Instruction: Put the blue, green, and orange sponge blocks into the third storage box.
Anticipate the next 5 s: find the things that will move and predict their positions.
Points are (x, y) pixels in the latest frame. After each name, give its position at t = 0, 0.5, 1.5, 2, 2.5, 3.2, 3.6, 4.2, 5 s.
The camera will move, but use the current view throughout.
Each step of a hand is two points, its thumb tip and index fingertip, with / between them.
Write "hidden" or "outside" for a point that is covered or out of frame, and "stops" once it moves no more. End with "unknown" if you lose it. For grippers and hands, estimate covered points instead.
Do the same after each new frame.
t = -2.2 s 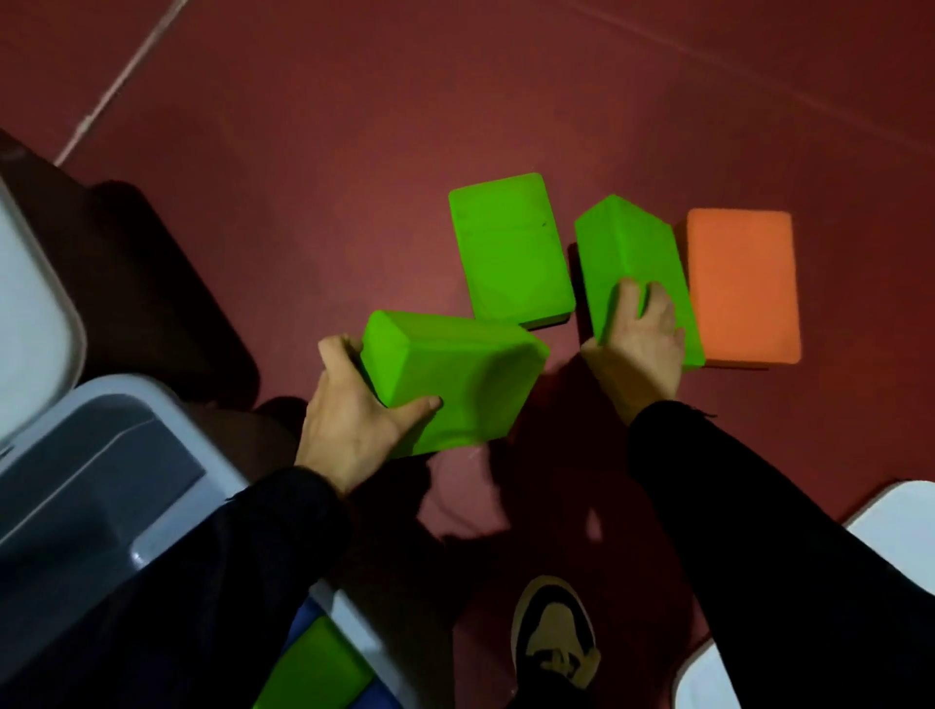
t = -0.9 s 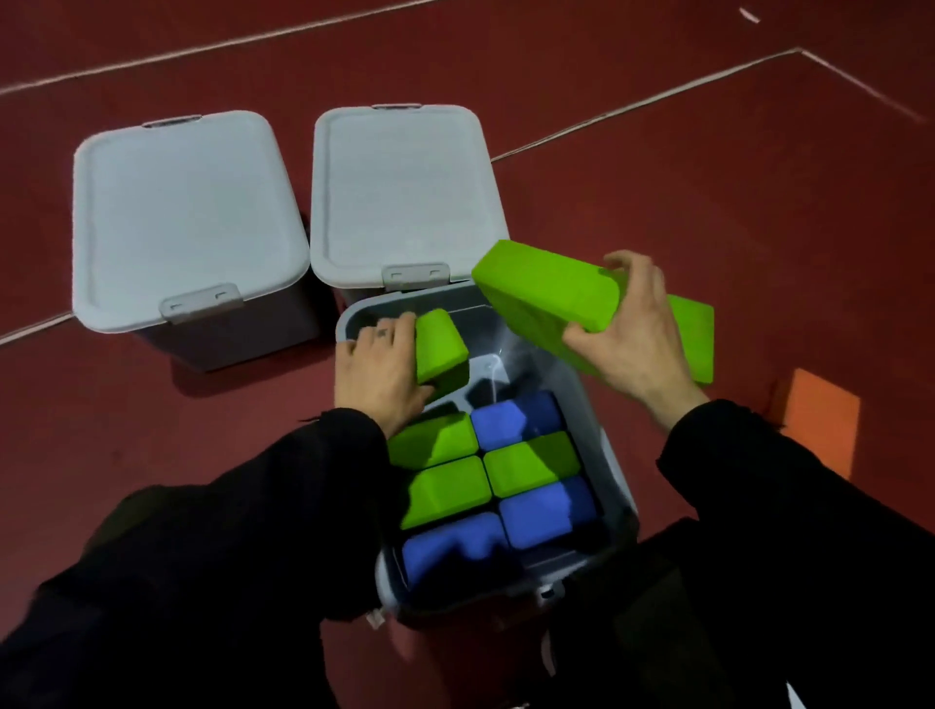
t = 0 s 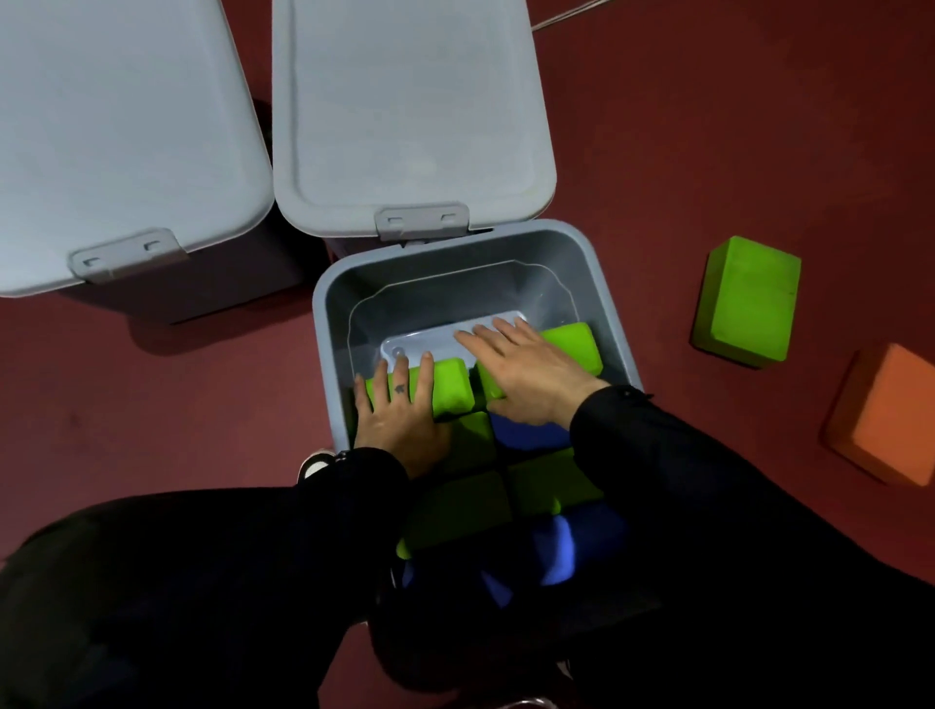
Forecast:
green sponge block: (421, 389) (423, 384) (446, 385) stops
green sponge block: (748, 300) (748, 300) (748, 300) (748, 300) (758, 296) (772, 314) (778, 312) (735, 284) (421, 293)
orange sponge block: (888, 414) (888, 414) (888, 414) (888, 414) (906, 409) (883, 413) (897, 402) outside (587, 263)
left hand: (449, 418)/(422, 350) (460, 421)/(451, 368) (595, 443)/(571, 385) (811, 412)/(786, 390) (777, 334)/(752, 316) (786, 360)/(768, 363) (788, 352)/(747, 308) (800, 375)/(686, 232) (473, 346)/(436, 242)
right hand: (493, 404)/(466, 330) (495, 387)/(501, 351) (657, 426)/(639, 405) outside (898, 419)/(928, 430) (898, 432)/(912, 487) (904, 436)/(897, 469) outside (630, 326)/(721, 217)

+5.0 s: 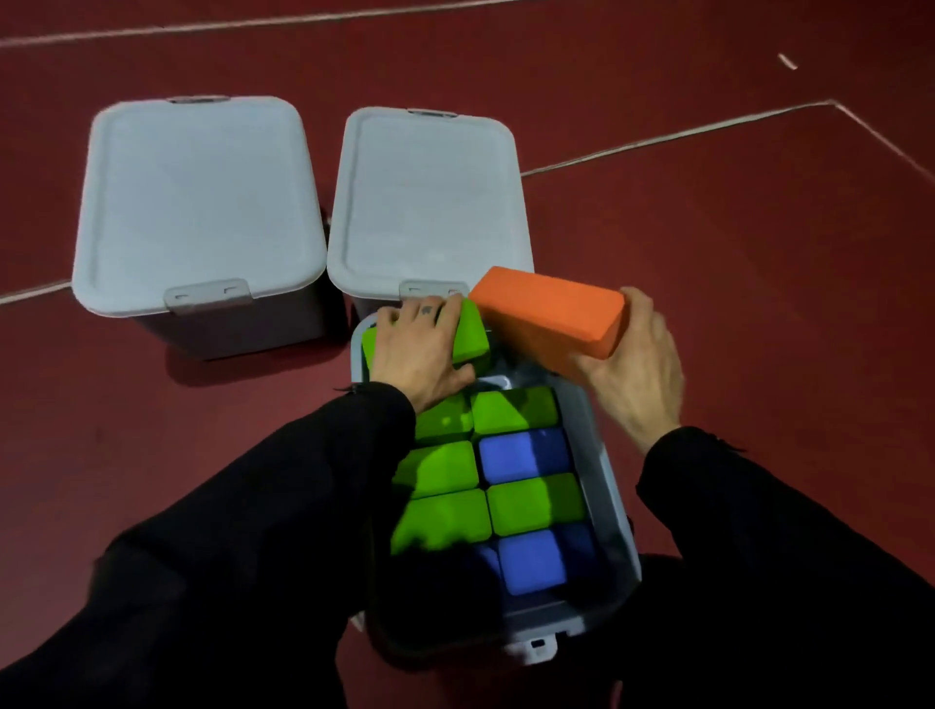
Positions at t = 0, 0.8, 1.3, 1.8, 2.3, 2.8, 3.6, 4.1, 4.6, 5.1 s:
green sponge block: (435, 333) (419, 360) (423, 372) stops
orange sponge block: (548, 319) (517, 345) (511, 353) (502, 368) (503, 361) stops
left hand: (469, 370)/(451, 299) (460, 373)/(443, 322) (462, 392)/(451, 341) (454, 394)/(438, 354) (446, 432)/(436, 394) (477, 597)/(481, 502) (451, 577)/(481, 515) (465, 507)/(440, 458) (417, 422)/(369, 420) (416, 372)/(390, 363)
right hand: (573, 359)/(624, 295) (520, 370)/(500, 313) (501, 379)/(496, 324) (461, 394)/(478, 355) (528, 405)/(528, 376) (548, 601)/(510, 490) (548, 557)/(526, 513) (513, 467)/(529, 431) (523, 424)/(549, 403) (514, 371)/(524, 350)

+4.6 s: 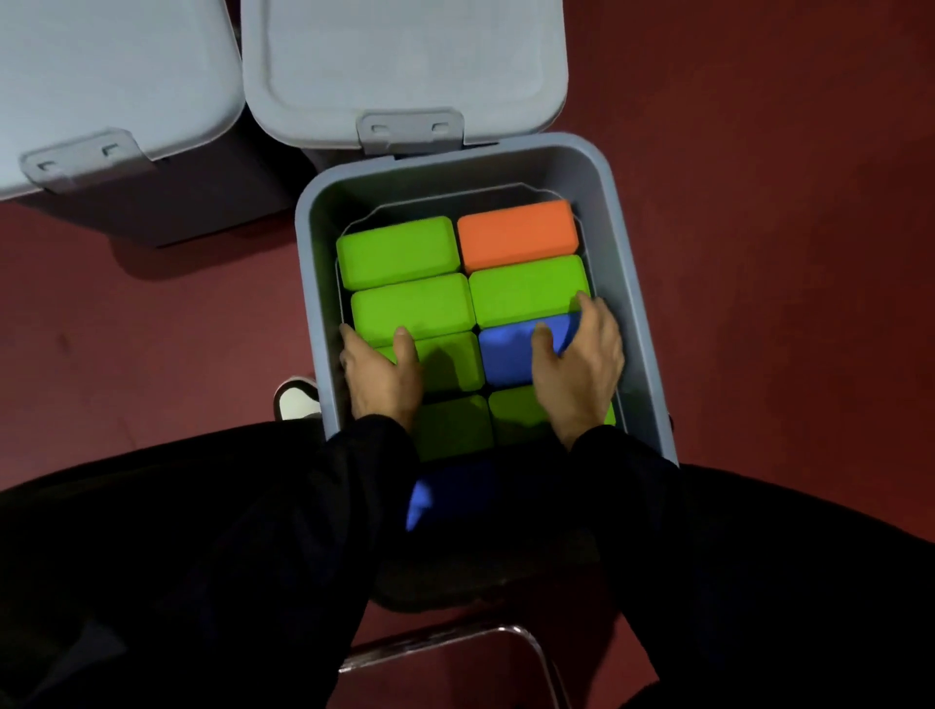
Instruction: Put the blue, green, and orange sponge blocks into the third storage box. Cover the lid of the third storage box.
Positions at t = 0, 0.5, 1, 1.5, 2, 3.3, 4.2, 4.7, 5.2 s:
left hand: (400, 330)/(340, 327) (392, 262)/(359, 248) (459, 289)/(411, 265) (464, 319)/(434, 267) (482, 376)/(454, 311) (484, 524)/(479, 433) (492, 531)/(493, 429) (538, 421)/(520, 416) outside
right hand: (542, 330)/(580, 297) (533, 250)/(548, 217) (507, 278)/(538, 230) (506, 316)/(520, 265) (506, 364)/(517, 313) (537, 498)/(530, 409) (532, 512)/(513, 419) (582, 423)/(573, 413) outside

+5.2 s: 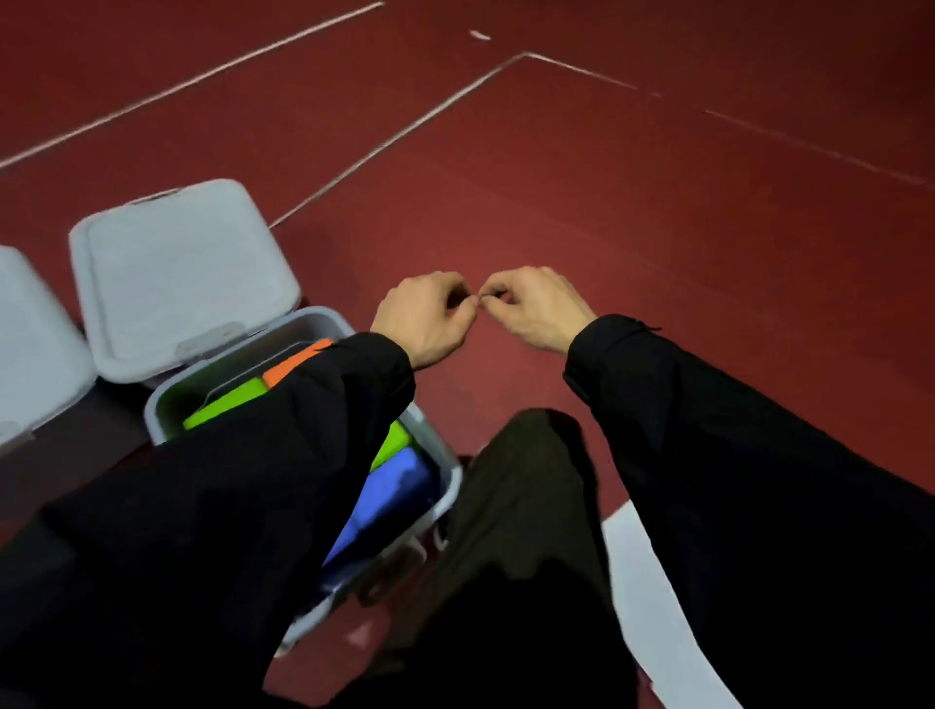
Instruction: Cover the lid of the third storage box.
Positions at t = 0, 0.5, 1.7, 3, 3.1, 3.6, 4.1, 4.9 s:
white storage box lid: (657, 614) (657, 614) (730, 571) (770, 424) (681, 395) (195, 266) (248, 484) (312, 470)
gray storage box: (307, 460) (307, 460) (307, 460) (307, 460) (307, 460) (307, 460) (307, 460) (398, 593)
left hand: (477, 300)/(468, 305) (682, 429)/(675, 427) (601, 517)/(621, 503) (530, 368)/(549, 334) (474, 341)/(479, 315) (221, 382)/(243, 401) (173, 557)/(180, 573) (281, 586)/(275, 610)
right hand: (485, 301)/(477, 307) (686, 436)/(673, 440) (583, 544)/(585, 544) (670, 342)/(654, 294) (631, 298)/(615, 248) (397, 241)/(376, 201) (402, 427)/(415, 430) (454, 452)/(500, 462)

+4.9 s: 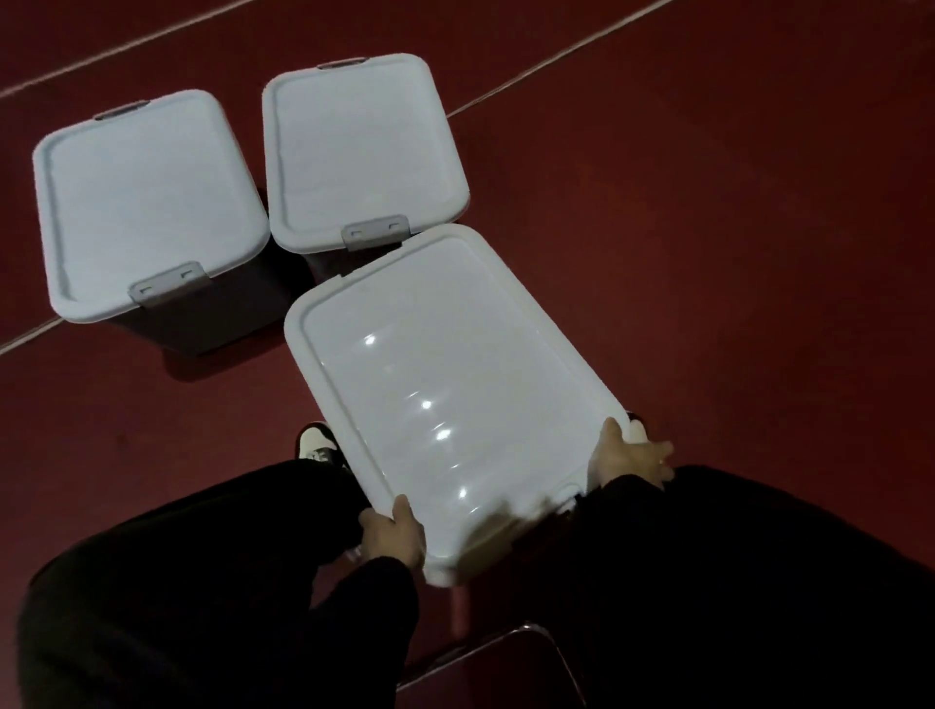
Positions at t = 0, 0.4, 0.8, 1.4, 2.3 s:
white storage box lid: (456, 398) (451, 386) (411, 354) (420, 360) (411, 356)
gray storage box: (504, 544) (467, 459) (420, 437) (441, 490) (442, 495)
left hand: (399, 499)/(387, 518) (458, 500)/(456, 528) (478, 433)/(477, 462) (278, 392)/(263, 408) (281, 371)/(257, 391)
right hand: (602, 421)/(648, 447) (594, 392)/(611, 409) (524, 292)/(561, 280) (540, 370)/(563, 380) (555, 360)/(563, 355)

